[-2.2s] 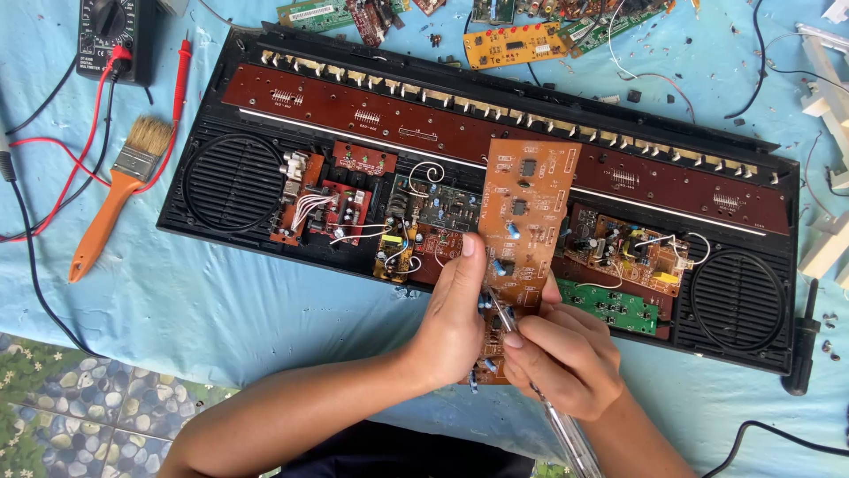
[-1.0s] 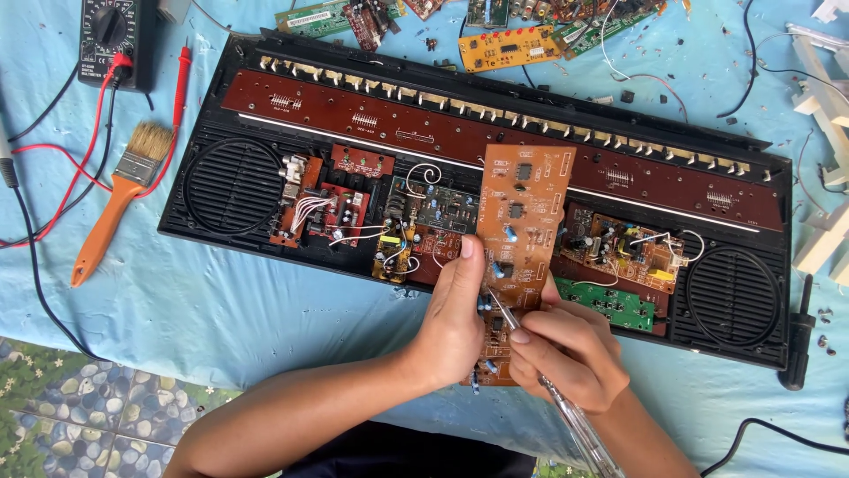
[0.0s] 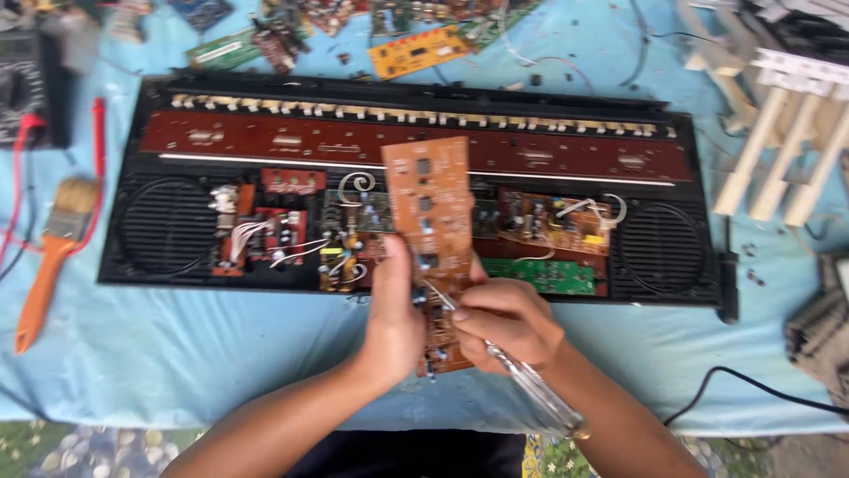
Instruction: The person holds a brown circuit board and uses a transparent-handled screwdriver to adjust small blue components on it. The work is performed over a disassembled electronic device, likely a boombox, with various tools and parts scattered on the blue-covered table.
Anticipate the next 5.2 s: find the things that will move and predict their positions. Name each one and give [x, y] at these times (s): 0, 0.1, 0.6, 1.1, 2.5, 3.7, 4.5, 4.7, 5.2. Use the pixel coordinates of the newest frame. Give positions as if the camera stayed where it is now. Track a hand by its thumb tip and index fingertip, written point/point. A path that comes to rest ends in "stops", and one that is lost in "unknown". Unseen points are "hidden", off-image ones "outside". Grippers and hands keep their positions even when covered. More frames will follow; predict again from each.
long brown circuit board: [439, 252] [439, 252] [443, 251] [418, 247] [436, 250] [394, 235] [81, 5] [133, 68] [362, 195]
transparent-handled screwdriver: [504, 358] [508, 354] [529, 341] [511, 323] [527, 326] [576, 276] [609, 266] [605, 269] [525, 331]
left hand: [371, 237]/[434, 218] [364, 233]/[420, 213] [355, 231]/[396, 215] [387, 227]/[417, 229] [354, 254]/[397, 228] [453, 257]/[444, 188] outside outside [316, 194]/[404, 143]
right hand: [462, 328]/[454, 324] [462, 320]/[461, 305] [474, 320]/[473, 322] [455, 306]/[444, 301] [470, 302]/[472, 307] [546, 270]/[533, 265] [580, 251]/[568, 239] [577, 256]/[566, 239] [489, 317]/[491, 285]

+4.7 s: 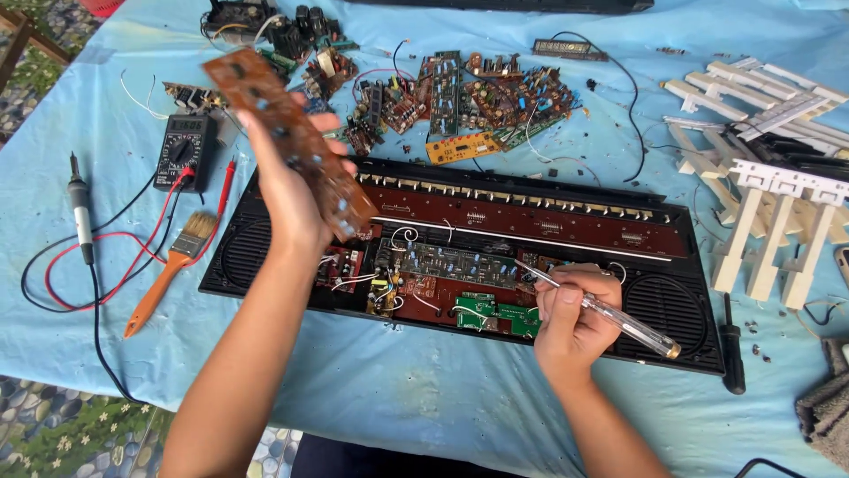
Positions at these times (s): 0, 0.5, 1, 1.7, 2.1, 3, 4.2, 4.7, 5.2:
long brown circuit board: [295, 142] [414, 233] [438, 270] [430, 265] [429, 264] [434, 267] stops
transparent-handled screwdriver: [596, 305] [529, 347] [548, 345] [545, 318] [546, 316] [522, 318] [510, 291] [508, 302] [516, 307]
left hand: [245, 120]/[305, 100] [385, 226]/[447, 202] [410, 256]/[478, 254] [400, 252]/[460, 235] [400, 252]/[459, 234] [407, 254]/[466, 242] [406, 255]/[467, 262] [406, 257]/[466, 244] [413, 265]/[465, 281]
right hand: [572, 292]/[566, 283] [501, 333]/[504, 312] [521, 347]/[516, 328] [513, 318]/[521, 313] [516, 316]/[525, 310] [548, 319]/[551, 312] [535, 294]/[546, 290] [539, 302]/[545, 298] [551, 310]/[554, 300]

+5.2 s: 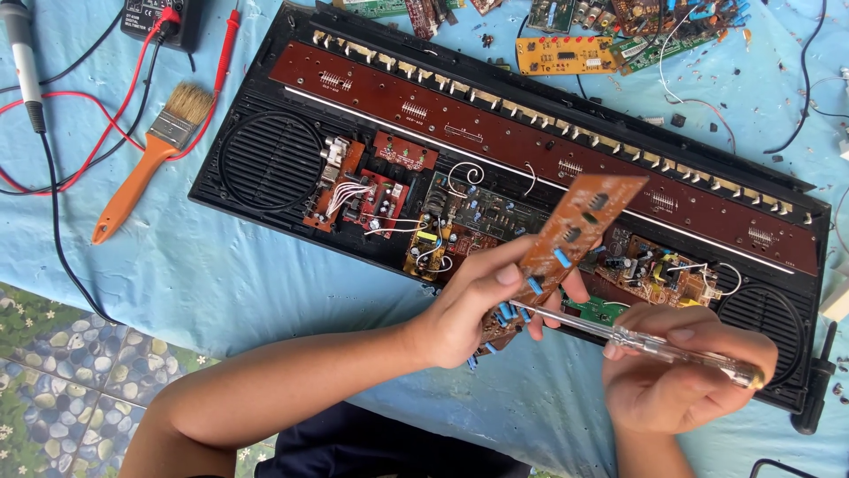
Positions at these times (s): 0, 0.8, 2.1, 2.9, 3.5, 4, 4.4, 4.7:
long brown circuit board: [544, 270] [508, 257] [511, 257] [523, 259] [522, 263] [526, 260] [521, 256] [522, 253]
transparent-handled screwdriver: [637, 341] [633, 385] [613, 377] [619, 387] [620, 388] [639, 381] [671, 364] [682, 334]
left hand: [521, 269]/[573, 290] [475, 269]/[546, 269] [472, 264]/[552, 275] [488, 273]/[554, 278] [486, 269]/[556, 281] [485, 252]/[563, 287] [479, 240]/[571, 282] [479, 233]/[571, 276]
right hand: [712, 378]/[694, 345] [702, 440]/[699, 395] [678, 431]/[669, 390] [679, 446]/[680, 403] [680, 453]/[683, 406] [713, 450]/[708, 402] [754, 435]/[742, 386] [733, 353]/[752, 352]

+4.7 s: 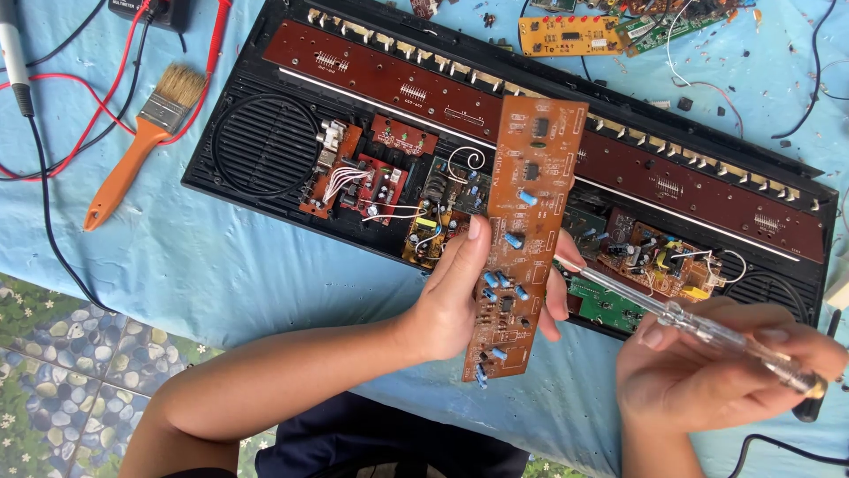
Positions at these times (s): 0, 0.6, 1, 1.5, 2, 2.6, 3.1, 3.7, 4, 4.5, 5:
long brown circuit board: [523, 239] [558, 271] [571, 286] [567, 285] [567, 287] [566, 289] [558, 281] [526, 248] [516, 240] [474, 210] [439, 208]
transparent-handled screwdriver: [687, 323] [679, 307] [672, 291] [662, 285] [654, 283] [658, 292] [657, 301] [611, 304] [596, 308] [632, 291] [565, 295]
left hand: [478, 219]/[574, 263] [523, 241]/[590, 310] [550, 256]/[609, 309] [550, 256]/[605, 306] [554, 255]/[598, 313] [553, 255]/[602, 313] [540, 246]/[598, 323] [487, 208]/[571, 271] [479, 230]/[577, 204] [421, 188]/[532, 155] [381, 214]/[495, 176]
right hand: [741, 342]/[759, 341] [764, 319]/[775, 276] [747, 297]/[786, 262] [699, 295]/[774, 260] [691, 287]/[762, 259] [700, 297]/[779, 266] [703, 302]/[776, 288] [630, 317]/[671, 313] [595, 323]/[609, 290] [653, 331]/[661, 289] [583, 324]/[586, 280]

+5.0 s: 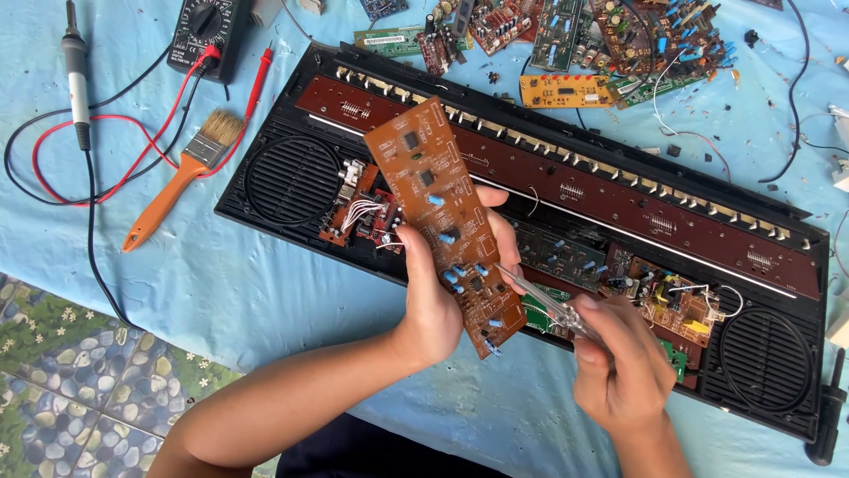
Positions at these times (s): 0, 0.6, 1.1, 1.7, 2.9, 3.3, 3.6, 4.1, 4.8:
long brown circuit board: [452, 231] [447, 223] [430, 217] [470, 219] [520, 235] [526, 241] [531, 245] [508, 231] [515, 233]
transparent-handled screwdriver: [568, 319] [562, 323] [545, 319] [552, 296] [564, 311] [563, 313] [567, 316] [552, 308] [552, 313]
left hand: [403, 234]/[502, 205] [393, 226]/[501, 215] [369, 228]/[489, 202] [419, 199]/[525, 216] [489, 216]/[567, 244] [499, 227]/[570, 251] [506, 231]/[572, 254] [473, 209]/[555, 237] [486, 216]/[563, 241]
right hand: [586, 346]/[587, 305] [567, 335]/[568, 314] [549, 328]/[555, 317] [574, 304]/[556, 295] [560, 305]/[560, 302] [563, 308]/[565, 307] [567, 309]/[568, 308] [551, 305]/[550, 299] [554, 309]/[552, 304]

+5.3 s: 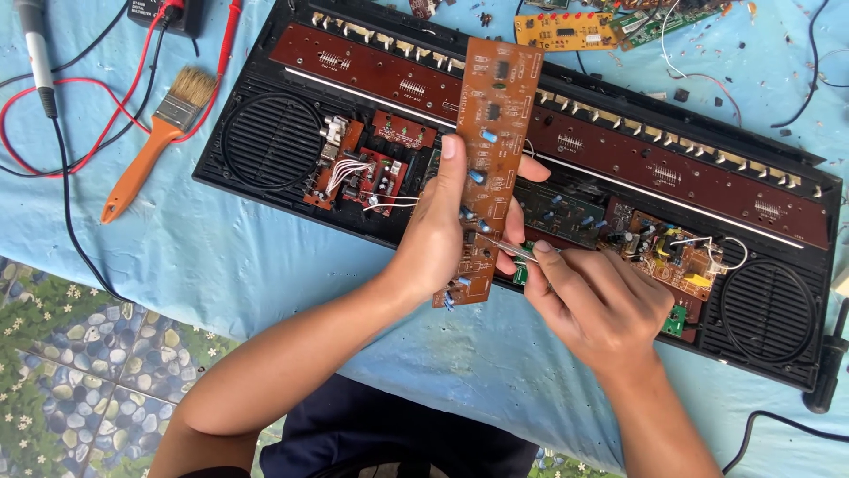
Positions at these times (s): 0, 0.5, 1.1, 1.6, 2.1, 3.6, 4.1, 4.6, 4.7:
long brown circuit board: [488, 173] [509, 181] [495, 176] [514, 185] [520, 189] [519, 226] [518, 230] [508, 211] [501, 213]
transparent-handled screwdriver: [535, 258] [552, 274] [546, 263] [553, 273] [562, 282] [528, 313] [523, 323] [572, 295] [577, 286]
left hand: [447, 139]/[541, 178] [472, 161]/[559, 190] [456, 142]/[549, 180] [477, 161]/[564, 193] [480, 167]/[570, 193] [502, 191]/[559, 217] [494, 193]/[560, 208] [468, 206]/[553, 192] [459, 217]/[552, 193]
right hand: [535, 256]/[539, 251] [544, 267]/[542, 266] [547, 259]/[547, 256] [555, 267]/[557, 267] [551, 278]/[554, 283] [538, 276]/[527, 269] [557, 277]/[530, 278] [562, 267]/[550, 260] [558, 272]/[549, 266]

